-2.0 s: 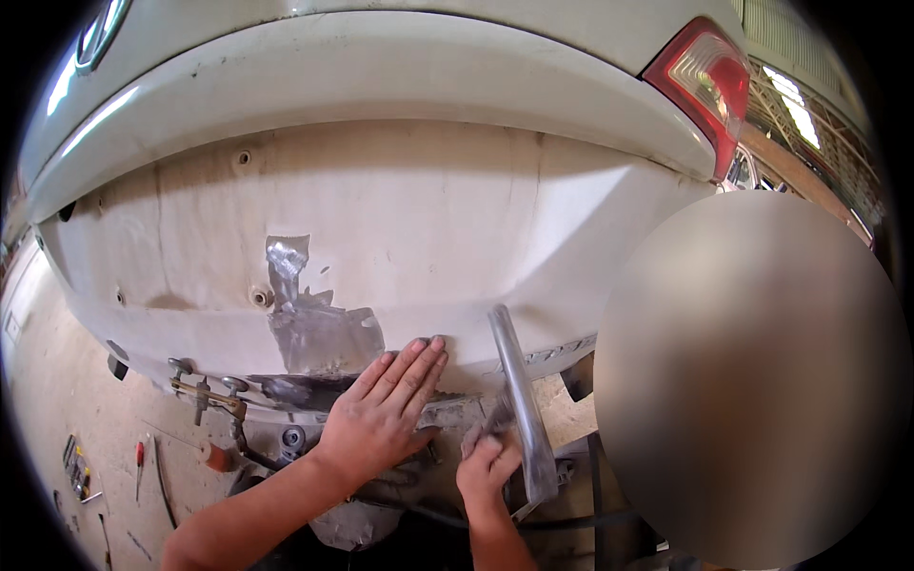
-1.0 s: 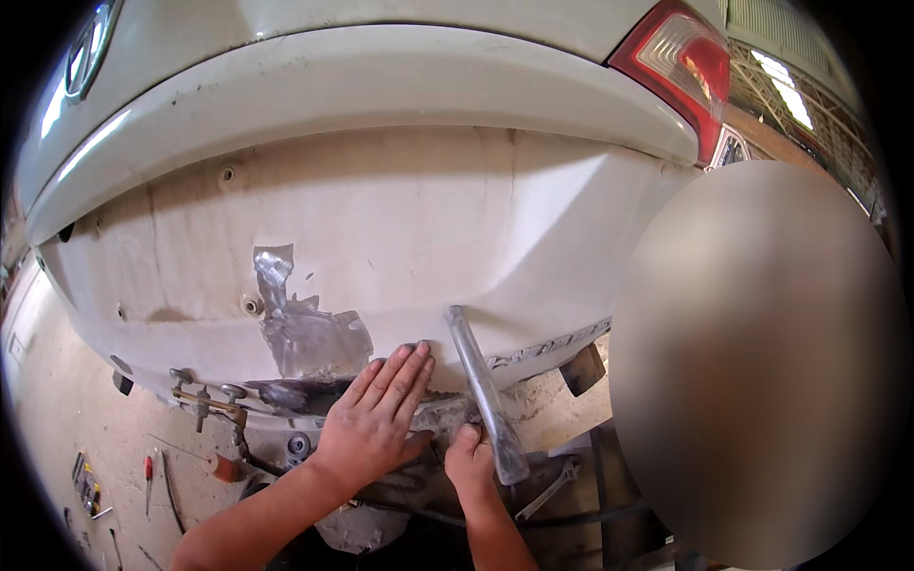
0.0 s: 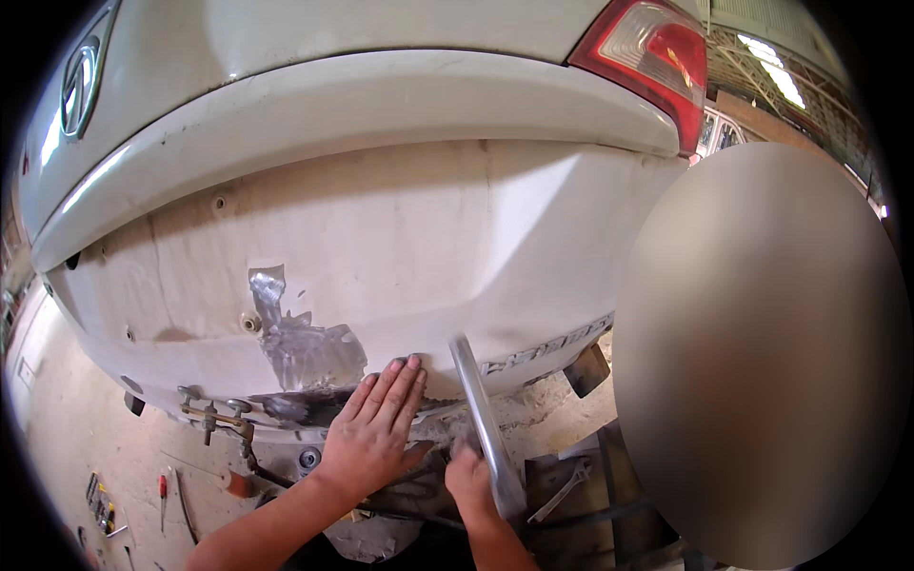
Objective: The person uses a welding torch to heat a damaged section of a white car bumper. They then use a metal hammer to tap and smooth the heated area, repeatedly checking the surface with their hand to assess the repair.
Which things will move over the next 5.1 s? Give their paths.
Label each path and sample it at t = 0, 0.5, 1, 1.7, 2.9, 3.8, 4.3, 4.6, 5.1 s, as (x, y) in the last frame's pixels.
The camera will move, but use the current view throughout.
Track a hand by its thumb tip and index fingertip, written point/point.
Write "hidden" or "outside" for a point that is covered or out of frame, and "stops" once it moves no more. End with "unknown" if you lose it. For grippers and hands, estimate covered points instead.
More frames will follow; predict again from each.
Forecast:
metal body hammer: (484, 423) (507, 415) (518, 439) (495, 393) (459, 402) (479, 428) (478, 428) (477, 431) (485, 422)
left hand: (426, 444)/(417, 375) (452, 402)/(466, 321) (424, 428)/(415, 353) (425, 434)/(415, 358) (421, 446)/(409, 376) (417, 447)/(409, 379) stops
right hand: (455, 434)/(458, 434) (471, 443)/(466, 452) (465, 439)/(459, 437) (472, 426)/(469, 425) (448, 431)/(450, 438) (456, 435)/(455, 437) (451, 441)/(453, 442) (449, 428)/(448, 432) (456, 434)/(457, 435)

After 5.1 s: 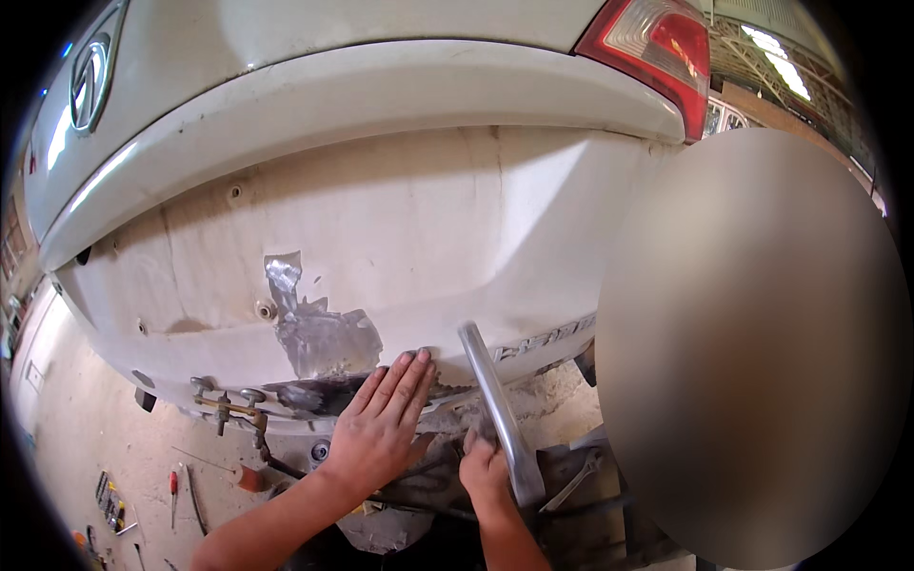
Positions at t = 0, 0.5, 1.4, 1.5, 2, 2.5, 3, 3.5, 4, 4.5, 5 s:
metal body hammer: (498, 411) (480, 386) (525, 401) (514, 385) (523, 398) (546, 428) (524, 393) (511, 384) (510, 373) (505, 376) (494, 379)
left hand: (428, 438)/(426, 370) (427, 439)/(426, 371) (415, 414)/(422, 349) (413, 421)/(416, 355) (415, 425)/(416, 355) (414, 425)/(416, 357) (414, 428)/(416, 361) stops
right hand: (470, 423)/(470, 425) (470, 413)/(474, 417) (492, 428)/(487, 432) (489, 423)/(487, 431) (496, 419)/(488, 436) (505, 428)/(488, 443) (498, 424)/(485, 436) (488, 418)/(479, 428) (486, 410)/(483, 415) (479, 411)/(477, 409) (470, 405)/(468, 408)

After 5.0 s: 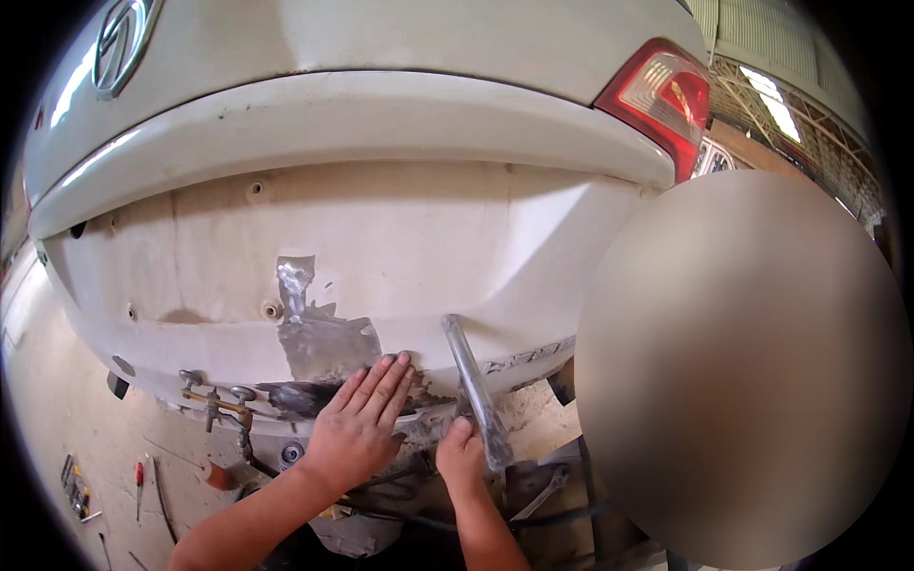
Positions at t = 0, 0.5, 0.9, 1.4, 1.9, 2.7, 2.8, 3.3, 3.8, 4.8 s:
metal body hammer: (476, 391) (452, 395) (489, 419) (490, 426) (473, 394) (449, 384) (447, 404) (448, 383) (445, 380) (474, 391)
left hand: (396, 437)/(404, 373) (397, 439)/(399, 371) (461, 394)/(480, 321) (417, 420)/(425, 348) (414, 425)/(422, 351) stops
right hand: (452, 414)/(449, 418) (443, 417)/(451, 428) (464, 435)/(459, 439) (460, 420)/(460, 424) (457, 419)/(458, 423) (442, 411)/(443, 419) (444, 421)/(445, 428) (444, 415)/(445, 418) (444, 409)/(443, 414) (460, 421)/(462, 425)

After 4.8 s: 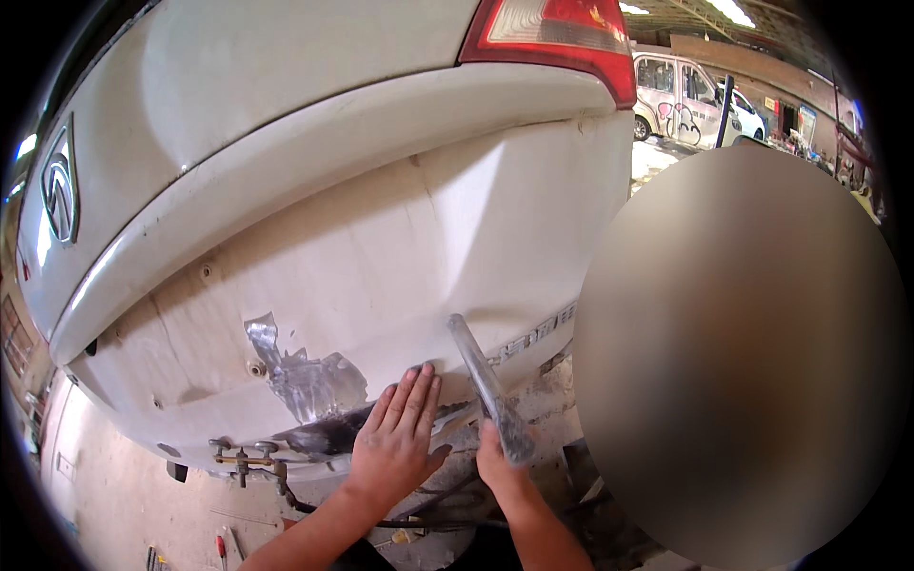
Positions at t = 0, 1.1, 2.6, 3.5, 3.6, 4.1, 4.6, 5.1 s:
metal body hammer: (488, 388) (477, 393) (485, 397) (490, 393) (496, 387) (523, 433) (506, 387) (501, 385)
left hand: (447, 449)/(434, 380) (444, 452)/(437, 386) (442, 457)/(433, 391) (444, 456)/(438, 394) (443, 451)/(438, 388) (447, 423)/(441, 360) unknown
right hand: (482, 422)/(486, 426) (471, 422)/(483, 431) (484, 424)/(486, 427) (482, 426)/(485, 427) (486, 425)/(489, 429) (489, 441)/(483, 433) (482, 412)/(481, 410) (481, 417)/(481, 417)

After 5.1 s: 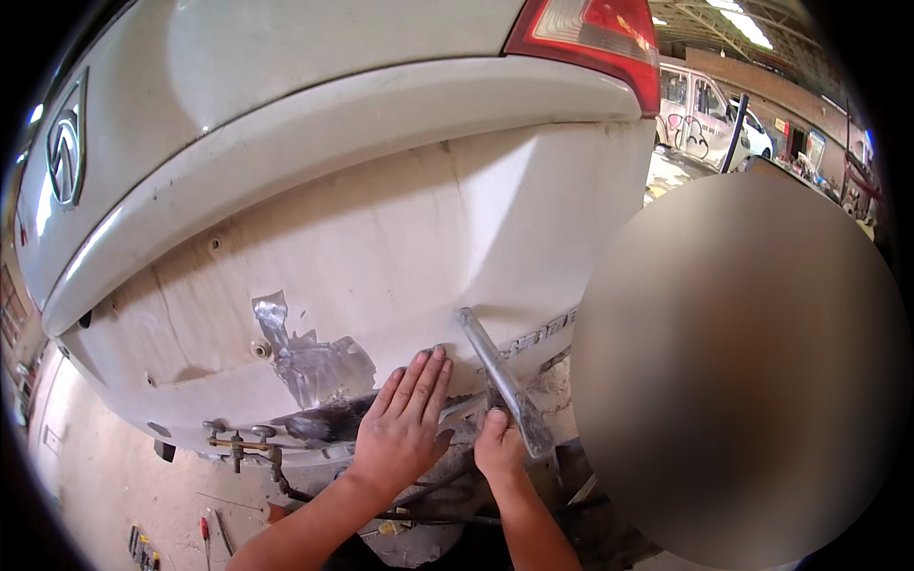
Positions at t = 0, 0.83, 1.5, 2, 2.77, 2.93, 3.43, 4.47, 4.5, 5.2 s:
metal body hammer: (504, 381) (492, 386) (493, 384) (491, 382) (532, 424) (545, 436) (564, 446) (517, 424) (518, 423) (530, 385)
left hand: (448, 434)/(444, 366) (448, 436)/(446, 368) (445, 442)/(445, 374) (447, 440)/(444, 373) (502, 362)/(507, 274) (550, 297)/(557, 205) (534, 378)/(548, 298) (443, 408)/(426, 339) (447, 402)/(430, 332) (437, 426)/(423, 367)
right hand: (482, 412)/(481, 412) (486, 411)/(486, 406) (479, 414)/(481, 415) (480, 410)/(481, 409) (516, 444)/(507, 448) (525, 455)/(517, 444) (545, 471)/(531, 459) (498, 453)/(493, 457) (499, 449)/(494, 453) (502, 413)/(492, 410)

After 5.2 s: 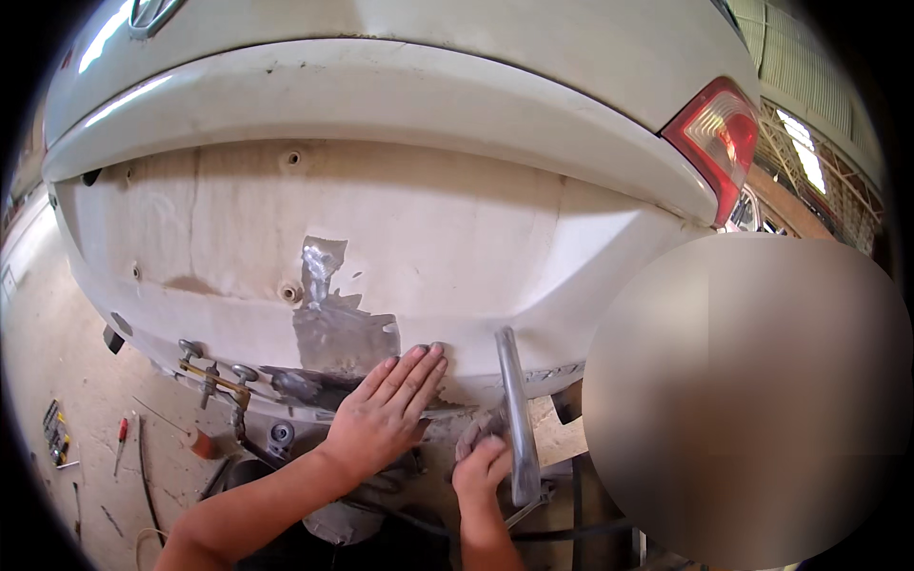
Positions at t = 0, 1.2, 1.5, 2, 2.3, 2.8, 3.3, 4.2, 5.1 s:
metal body hammer: (518, 414) (505, 424) (516, 426) (515, 410) (517, 410) (527, 444) (538, 446) (492, 417) (519, 414)
left hand: (423, 424)/(436, 365) (423, 431)/(437, 371) (460, 409)/(475, 337) (431, 426)/(456, 373) (426, 426)/(452, 377) (428, 431)/(450, 379) (427, 436)/(449, 384) stops
right hand: (486, 431)/(473, 424) (480, 431)/(471, 423) (494, 439)/(475, 437) (493, 433)/(476, 439) (497, 430)/(479, 437) (477, 434)/(471, 446) (496, 442)/(475, 449) (474, 438)/(466, 435) (495, 435)/(480, 438)

